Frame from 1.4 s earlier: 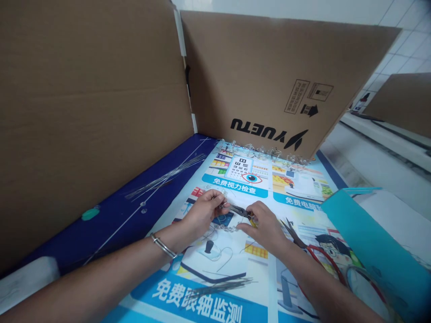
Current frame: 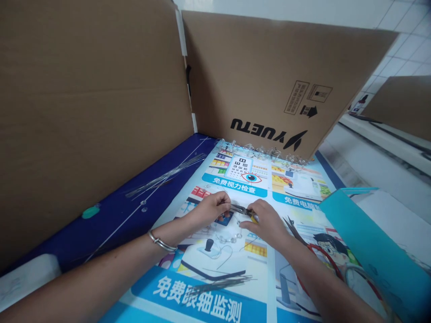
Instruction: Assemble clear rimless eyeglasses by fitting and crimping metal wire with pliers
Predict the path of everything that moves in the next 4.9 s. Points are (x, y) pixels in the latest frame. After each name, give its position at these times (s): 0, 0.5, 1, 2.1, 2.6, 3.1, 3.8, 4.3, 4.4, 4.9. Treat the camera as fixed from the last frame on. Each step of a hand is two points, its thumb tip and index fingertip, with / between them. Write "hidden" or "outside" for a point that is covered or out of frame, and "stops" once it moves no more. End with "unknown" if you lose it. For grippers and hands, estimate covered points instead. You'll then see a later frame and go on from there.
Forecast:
yellow-and-black pliers: (249, 212) (250, 212) (251, 211) (250, 213) (250, 213) (248, 217) (237, 232) stops
clear beaded wire eyeglass piece: (227, 231) (229, 235) (227, 235) (226, 237) (223, 235) (220, 233) (218, 238) (221, 241) stops
left hand: (233, 206)/(231, 208) (234, 212)/(232, 212) (230, 214)/(231, 216) (233, 217)/(235, 220) (232, 217)/(239, 220) (226, 217)/(232, 222) (221, 216)/(226, 225) (221, 223)/(225, 231) stops
right hand: (242, 225)/(249, 213) (244, 219)/(250, 212) (246, 218)/(249, 211) (243, 221)/(247, 214) (244, 221)/(246, 213) (245, 222)/(246, 216) (246, 228)/(242, 226) (246, 229)/(245, 230) (246, 228)/(246, 231) (249, 227)/(248, 229)

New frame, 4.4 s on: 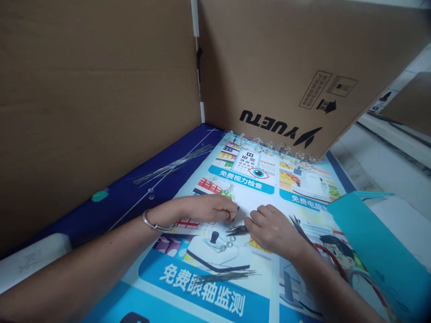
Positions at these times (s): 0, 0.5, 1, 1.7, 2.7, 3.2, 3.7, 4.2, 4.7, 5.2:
yellow-and-black pliers: (243, 230) (246, 228) (247, 227) (257, 228) (260, 229) (259, 230) (258, 231) (258, 230) (257, 229) (259, 234)
clear beaded wire eyeglass piece: (227, 236) (228, 235) (230, 237) (235, 236) (242, 239) (242, 238) (243, 237) (243, 237) (246, 235) (247, 236)
left hand: (228, 218)/(232, 226) (229, 215)/(231, 223) (234, 215)/(231, 221) (242, 209)/(237, 216) (239, 209)/(239, 215) (236, 210)/(238, 214) (233, 210)/(235, 215) (234, 208)/(240, 209) (235, 210)/(240, 212) (235, 213)/(241, 214)
right hand: (253, 225)/(252, 227) (255, 223)/(254, 225) (256, 222)/(256, 225) (265, 231)/(265, 231) (264, 234)/(265, 233) (265, 235)/(265, 234) (265, 235)/(264, 233) (264, 235)/(263, 233) (265, 233)/(262, 228) (272, 238)/(267, 234)

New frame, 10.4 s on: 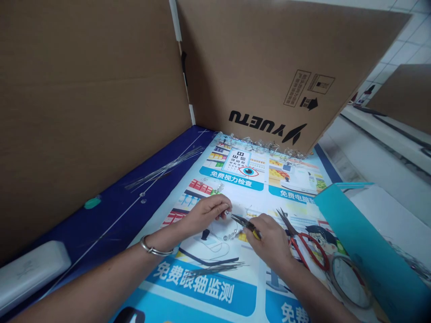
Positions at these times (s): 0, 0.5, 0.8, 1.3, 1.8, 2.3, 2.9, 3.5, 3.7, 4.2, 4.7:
yellow-and-black pliers: (251, 226) (249, 229) (249, 229) (249, 227) (247, 229) (249, 229) (249, 224) (248, 228) (250, 225) (248, 223) (215, 218)
clear beaded wire eyeglass piece: (226, 231) (218, 235) (216, 235) (211, 232) (209, 229) (209, 229) (210, 222) (197, 198) (195, 196) (189, 188) (191, 187)
left hand: (228, 205)/(232, 211) (229, 208)/(232, 215) (229, 208)/(232, 215) (225, 201)/(225, 207) (221, 198)/(222, 205) (224, 203)/(225, 209) (223, 195)/(224, 202) (194, 176)/(198, 176) (189, 174)/(193, 174) (181, 169)/(185, 169) (184, 168)/(189, 170)
right hand: (249, 230)/(249, 224) (248, 232)/(246, 229) (247, 232)/(247, 231) (247, 231)/(246, 226) (246, 234)/(244, 229) (246, 234)/(245, 231) (248, 229)/(248, 225) (247, 231)/(247, 221) (248, 230)/(250, 222) (246, 227)/(252, 223) (217, 219)/(224, 217)

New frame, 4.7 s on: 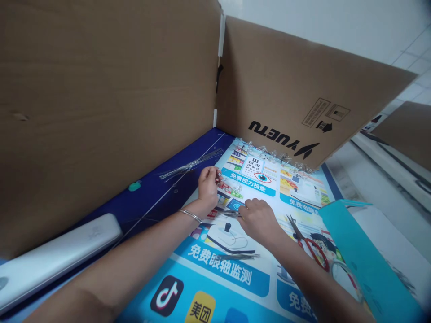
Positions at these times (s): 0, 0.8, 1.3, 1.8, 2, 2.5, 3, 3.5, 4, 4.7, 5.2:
yellow-and-black pliers: (238, 214) (263, 216) (257, 213) (263, 218) (268, 215) (267, 214) (265, 216) (269, 216) (267, 215) (264, 218) (263, 218)
clear beaded wire eyeglass piece: (219, 186) (224, 191) (224, 192) (225, 194) (226, 197) (231, 218) (234, 221) (231, 218) (231, 218) (231, 223) (231, 223)
left hand: (215, 169)/(218, 170) (224, 174)/(225, 177) (225, 174)/(226, 178) (229, 177)/(229, 180) (231, 178)/(232, 181) (247, 200)/(249, 202) (251, 209)/(255, 203) (248, 198)/(248, 201) (247, 195)/(248, 201) (248, 199)/(246, 203) (248, 201)/(246, 204)
right hand: (240, 216)/(244, 215) (264, 218)/(269, 219) (266, 213)/(262, 214) (271, 218)/(268, 219) (273, 218)/(271, 214) (264, 218)/(263, 214) (261, 218)/(259, 214) (265, 218)/(263, 215) (268, 218)/(269, 211) (268, 222)/(266, 213) (269, 222)/(265, 214)

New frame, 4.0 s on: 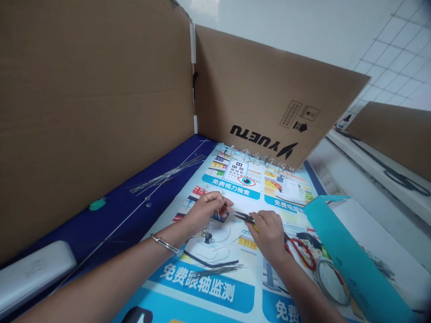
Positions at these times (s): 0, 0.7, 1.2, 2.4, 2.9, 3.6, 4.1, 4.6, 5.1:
yellow-and-black pliers: (250, 219) (246, 223) (246, 224) (246, 228) (247, 221) (240, 228) (239, 230) stops
clear beaded wire eyeglass piece: (209, 228) (210, 233) (210, 233) (211, 234) (210, 230) (213, 238) stops
left hand: (226, 200)/(227, 207) (228, 205)/(226, 209) (228, 207)/(227, 210) (233, 210)/(235, 215) (230, 200)/(228, 204) (234, 211)/(233, 215) stops
right hand: (250, 223)/(251, 215) (251, 226)/(248, 217) (252, 227)/(247, 218) (246, 231)/(244, 229) (250, 225)/(249, 218) (249, 232)/(244, 224) (248, 232)/(242, 225) stops

